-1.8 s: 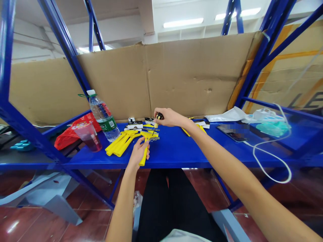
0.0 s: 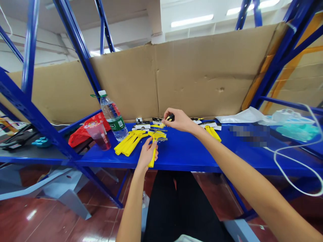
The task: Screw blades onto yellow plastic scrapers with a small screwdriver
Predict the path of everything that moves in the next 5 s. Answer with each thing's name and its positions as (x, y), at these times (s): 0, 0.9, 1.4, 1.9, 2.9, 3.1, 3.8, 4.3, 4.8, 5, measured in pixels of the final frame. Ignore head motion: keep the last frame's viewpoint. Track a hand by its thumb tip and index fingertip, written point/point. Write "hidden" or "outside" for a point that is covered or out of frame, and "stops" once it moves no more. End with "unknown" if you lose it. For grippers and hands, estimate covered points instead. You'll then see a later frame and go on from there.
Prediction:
yellow and black screwdriver: (165, 122) (164, 123) (162, 120) (161, 119) (161, 119) (158, 120) stops
right hand: (163, 121)/(165, 120) (160, 120)/(165, 120) (160, 119)/(163, 118) (159, 121)/(157, 117) (156, 122)/(161, 121) (157, 125)/(158, 120) (152, 123)/(157, 119) (153, 124)/(154, 120) (152, 123)/(157, 122) (155, 127)/(158, 122)

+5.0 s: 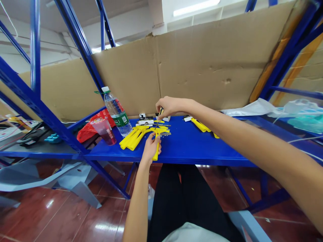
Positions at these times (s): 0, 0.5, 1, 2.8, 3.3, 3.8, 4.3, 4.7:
yellow and black screwdriver: (160, 114) (176, 116) (173, 126) (178, 118) (199, 117) (191, 117) (188, 111) (185, 113)
yellow plastic scraper: (157, 141) (153, 139) (149, 136) hidden (132, 131) hidden hidden hidden
yellow plastic scraper: (199, 126) (199, 126) (199, 126) (199, 126) (201, 125) (197, 121) (180, 105) (174, 109)
black and white packaging card: (189, 119) (189, 119) (189, 119) (189, 119) (189, 119) (185, 116) (175, 104) (175, 113)
left hand: (162, 135)/(158, 133) (159, 132)/(155, 129) (152, 140)/(153, 132) unknown
right hand: (158, 121)/(161, 117) (175, 114)/(177, 121) (172, 133)/(173, 127) (178, 119)/(180, 124) (197, 121)/(205, 118) (196, 121)/(196, 118) (181, 111)/(186, 112) (178, 119)/(183, 112)

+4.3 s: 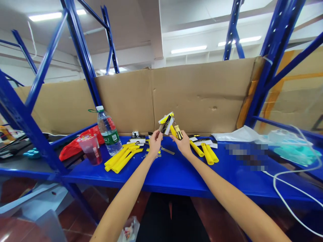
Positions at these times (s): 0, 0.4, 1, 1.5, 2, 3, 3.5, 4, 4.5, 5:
yellow and black screwdriver: (178, 132) (175, 134) (177, 131) (170, 122) (169, 135) (168, 140) (167, 140) (163, 138) (164, 134) (161, 136)
yellow plastic scraper: (171, 127) (165, 130) (155, 131) (143, 142) (149, 157) (148, 158) (148, 158) stops
black and white packaging card: (167, 124) (166, 133) (168, 138) (159, 126) (153, 136) stops
left hand: (162, 131)/(162, 128) (169, 139)/(166, 134) (160, 131)/(160, 132) (143, 141)/(144, 139) (154, 151)/(152, 151) (156, 154)/(152, 149) (155, 154)/(152, 149) (155, 155)/(154, 154) stops
right hand: (171, 132)/(176, 133) (168, 140)/(173, 133) (173, 134)/(178, 138) (163, 126)/(167, 128) (166, 137)/(169, 137) (165, 140)/(166, 141) (164, 139)/(166, 141) (162, 140)/(162, 139) (162, 137)/(162, 133) (159, 137)/(157, 133)

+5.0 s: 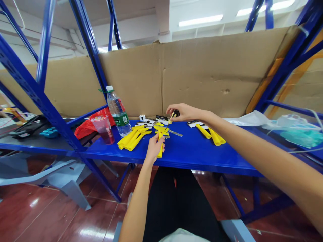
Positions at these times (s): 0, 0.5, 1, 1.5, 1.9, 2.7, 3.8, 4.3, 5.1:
right hand: (170, 119)/(168, 115) (170, 117)/(169, 114) (168, 113)/(170, 112) (169, 115)/(171, 115) (169, 112)/(171, 109) (170, 117)/(178, 105) (172, 116)/(179, 107) (172, 116)/(177, 107) (171, 120)/(175, 109)

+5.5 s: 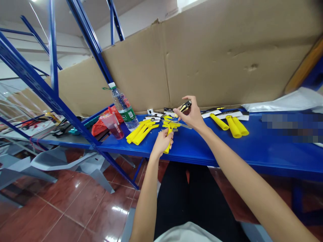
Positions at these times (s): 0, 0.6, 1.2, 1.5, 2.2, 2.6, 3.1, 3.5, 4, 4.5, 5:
yellow and black screwdriver: (181, 110) (181, 110) (181, 109) (182, 109) (182, 109) (183, 110) (183, 110) (169, 106) (165, 106) (166, 108) (174, 105)
right hand: (175, 111)/(182, 99) (176, 109)/(183, 102) (176, 110)/(184, 100) (177, 108)/(184, 102) (176, 109)/(182, 98) (176, 107)/(186, 95) (177, 107)/(186, 96) (165, 109)/(170, 105) (163, 112)/(166, 106) (161, 112)/(164, 104) (171, 108)/(182, 109)

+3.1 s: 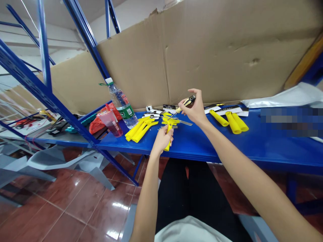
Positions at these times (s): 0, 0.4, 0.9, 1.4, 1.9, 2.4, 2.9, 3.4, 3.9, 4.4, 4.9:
yellow and black screwdriver: (183, 106) (169, 102) (165, 102) (165, 104) (174, 101) (184, 108) (185, 110) (195, 100) (214, 107) (207, 97) (198, 102)
yellow plastic scraper: (169, 133) (169, 132) (168, 132) (168, 132) (167, 133) (165, 128) (163, 126) (141, 118) (139, 119) hidden hidden
yellow plastic scraper: (219, 118) (219, 118) (219, 118) (219, 118) (219, 118) (219, 118) (219, 118) (219, 118) (219, 117) (202, 91) (186, 100)
black and white packaging card: (211, 109) (211, 109) (211, 109) (211, 109) (211, 109) (211, 109) (211, 109) (211, 109) (207, 109) (197, 84) (185, 104)
left hand: (175, 129)/(172, 131) (174, 128)/(172, 131) (174, 128)/(172, 131) (173, 127)/(171, 131) (174, 127)/(171, 130) (170, 122)/(166, 119) (163, 132)/(166, 123) (142, 118)/(141, 118) (138, 117)/(138, 117) (179, 102)/(179, 99) (186, 102)/(185, 102)
right hand: (177, 103)/(186, 92) (165, 105)/(170, 100) (162, 108)/(165, 102) (161, 109)/(164, 100) (171, 104)/(182, 105) (182, 107)/(183, 114) (183, 109)/(187, 114) (195, 100)/(196, 107) (212, 116)/(216, 112) (199, 99)/(204, 100) (187, 109)/(194, 106)

